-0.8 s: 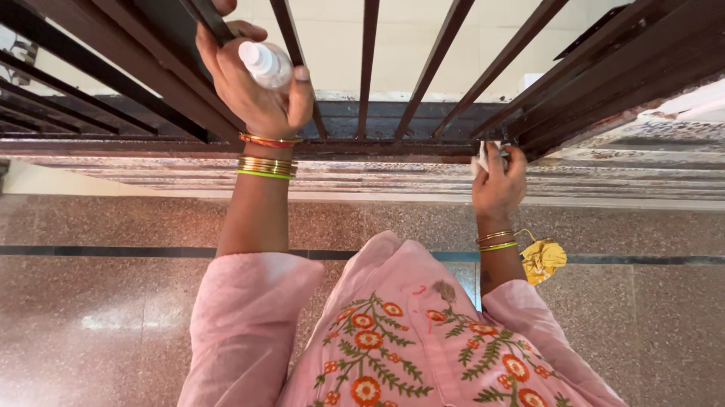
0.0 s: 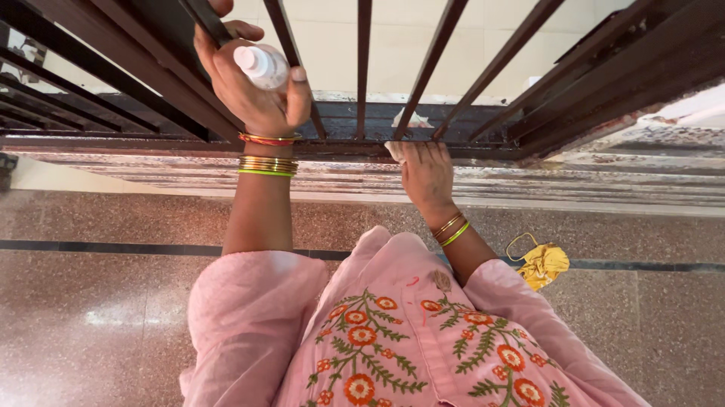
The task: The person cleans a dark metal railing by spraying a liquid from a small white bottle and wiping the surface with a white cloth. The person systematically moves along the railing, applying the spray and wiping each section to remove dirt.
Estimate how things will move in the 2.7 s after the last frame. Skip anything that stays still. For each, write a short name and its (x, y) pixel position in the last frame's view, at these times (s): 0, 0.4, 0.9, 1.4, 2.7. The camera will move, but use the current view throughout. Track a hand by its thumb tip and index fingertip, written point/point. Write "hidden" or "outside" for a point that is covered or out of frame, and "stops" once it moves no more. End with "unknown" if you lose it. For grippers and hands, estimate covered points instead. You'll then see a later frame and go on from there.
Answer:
small white spray bottle: (263, 66) (262, 56) (266, 63) (268, 59) (412, 50)
white cloth: (406, 136) (451, 135) (454, 139) (465, 124) (452, 118)
left hand: (295, 64)/(251, 36) (298, 57)/(255, 32) (303, 59)/(259, 37) (307, 58)/(261, 37) (424, 58)/(391, 36)
right hand: (404, 157)/(405, 136) (426, 151)/(455, 124) (443, 165)/(459, 125) (423, 144)/(457, 113) (398, 148)/(428, 114)

